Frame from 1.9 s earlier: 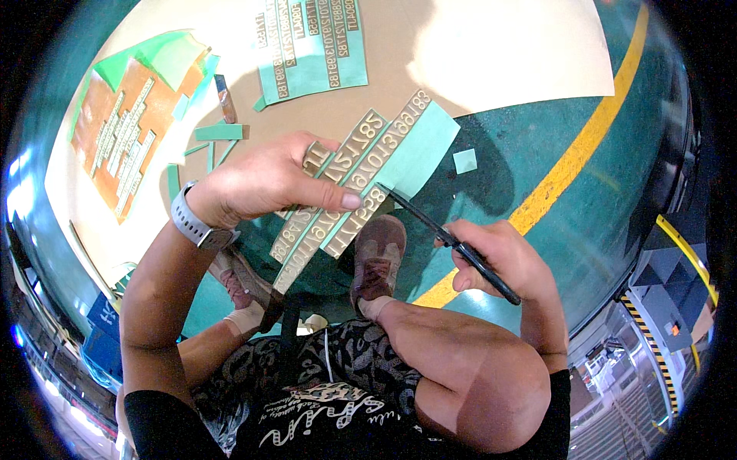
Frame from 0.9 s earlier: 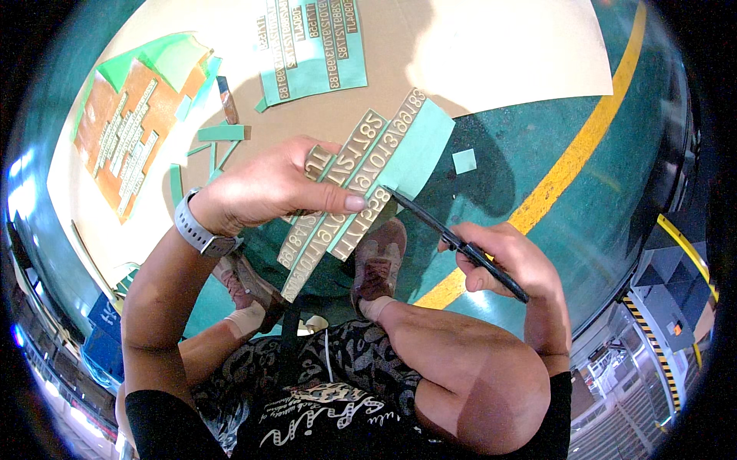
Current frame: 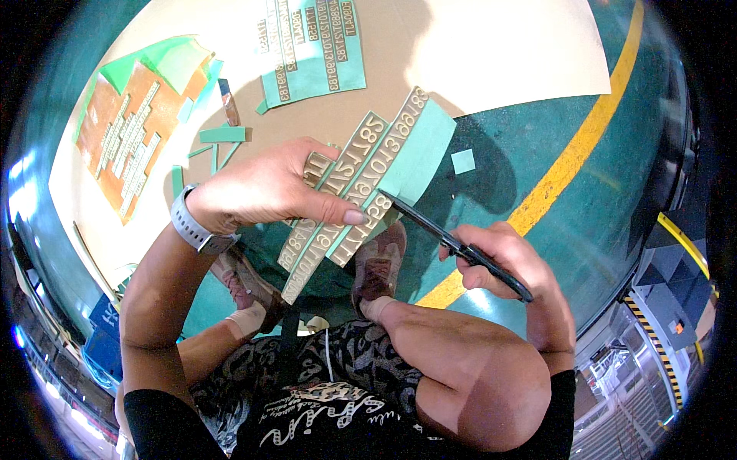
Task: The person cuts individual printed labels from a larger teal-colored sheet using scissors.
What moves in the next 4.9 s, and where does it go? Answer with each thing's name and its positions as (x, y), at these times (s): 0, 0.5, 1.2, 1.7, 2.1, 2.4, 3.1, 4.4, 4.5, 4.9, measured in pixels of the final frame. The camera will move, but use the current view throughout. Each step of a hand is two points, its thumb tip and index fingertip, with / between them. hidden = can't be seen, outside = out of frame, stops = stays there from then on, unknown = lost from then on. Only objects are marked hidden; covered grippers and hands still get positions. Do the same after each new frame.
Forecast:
black scissors: (459, 247) (451, 249) (438, 246) (436, 230) (490, 139) (419, 88) (386, 104) (403, 206) stops
trimmed teal label sheet: (355, 185) (352, 189) (344, 185) (352, 179) (382, 177) (377, 121) (340, 90) (347, 94) stops
left hand: (358, 226)/(353, 190) (354, 227)/(351, 196) (339, 223)/(328, 180) (352, 205)/(353, 169) (363, 181)/(369, 162) (363, 92)/(364, 84) (315, 115)/(337, 123) (363, 170)/(368, 166) stops
right hand: (451, 290)/(450, 255) (449, 295)/(446, 254) (434, 291)/(433, 252) (433, 259)/(434, 236) (462, 146)/(457, 119) (398, 104)/(400, 84) (372, 118)/(374, 98) (394, 209)/(393, 216) stops

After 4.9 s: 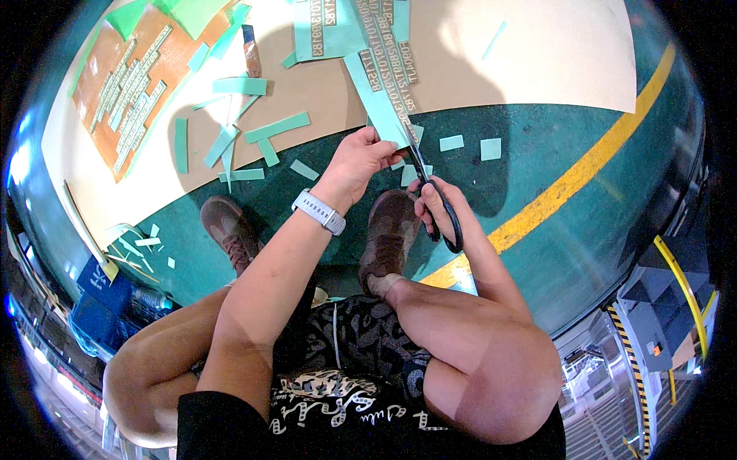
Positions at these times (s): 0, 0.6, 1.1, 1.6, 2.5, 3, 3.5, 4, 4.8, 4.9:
black scissors: (427, 184) (428, 184) (428, 184) (426, 184) (427, 180) (427, 176) (425, 175) (423, 171) (420, 165) (420, 162)
left hand: (396, 142)/(400, 137) (399, 142)/(402, 137) (398, 141)/(402, 135) (396, 140)/(399, 135) (394, 120)/(397, 117) (393, 122)/(398, 120) (393, 122)/(397, 121) (394, 125)/(398, 124) (393, 130)/(396, 126) (394, 131)/(397, 128)
right hand: (421, 183)/(413, 192) (424, 182)/(416, 192) (424, 183)/(418, 198) (421, 184)/(416, 201) (420, 178)/(419, 196) (418, 173)/(417, 193) (415, 173)/(416, 191) (412, 168)/(416, 192) (410, 161)/(409, 183) (410, 159)/(409, 181)

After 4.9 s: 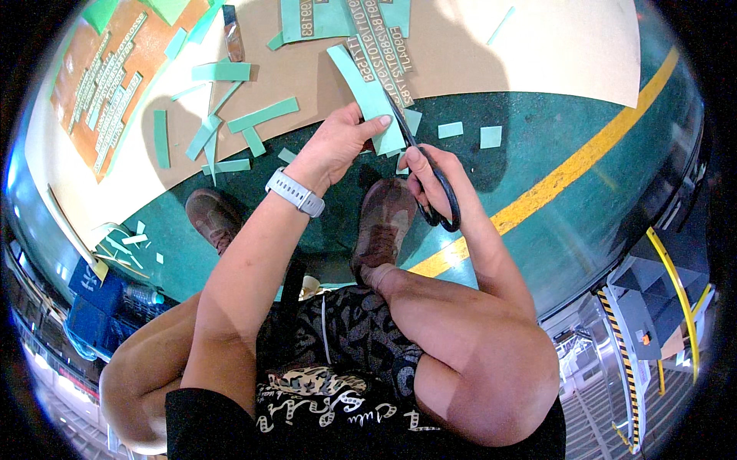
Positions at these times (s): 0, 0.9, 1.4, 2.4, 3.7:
black scissors: (418, 152) (416, 151) (415, 150) (414, 147) (457, 176)
trimmed teal label sheet: (375, 52) (372, 56) (372, 58) (373, 56) (400, 77)
left hand: (389, 118)/(393, 113) (375, 87)/(378, 82) (379, 91)/(381, 84) (381, 91)/(384, 87) (393, 76)/(399, 66)
right hand: (408, 149)/(405, 171) (405, 152)/(405, 172) (401, 150)/(406, 170) (400, 149)/(406, 168) (468, 193)/(438, 188)

